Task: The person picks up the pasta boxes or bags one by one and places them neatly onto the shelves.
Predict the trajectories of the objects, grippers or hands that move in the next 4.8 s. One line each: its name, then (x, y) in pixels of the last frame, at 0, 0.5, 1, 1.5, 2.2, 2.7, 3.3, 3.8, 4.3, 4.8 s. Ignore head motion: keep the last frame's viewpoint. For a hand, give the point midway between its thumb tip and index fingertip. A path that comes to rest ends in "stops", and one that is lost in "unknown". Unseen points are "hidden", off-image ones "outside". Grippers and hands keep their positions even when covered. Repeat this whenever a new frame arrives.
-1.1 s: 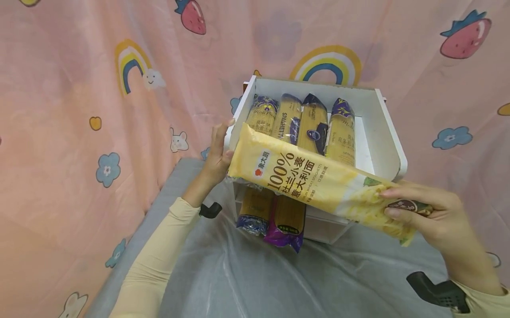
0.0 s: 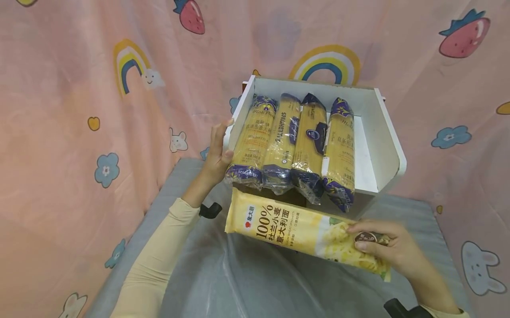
yellow spaghetti packet with Chinese text: (309, 231) (307, 226) (314, 218) (322, 215) (331, 218) (324, 223) (323, 223) (323, 219) stops
right hand: (360, 237) (355, 235) (360, 237) (363, 241) (351, 245) (334, 246) (334, 246) (332, 237) (331, 234) (345, 239)

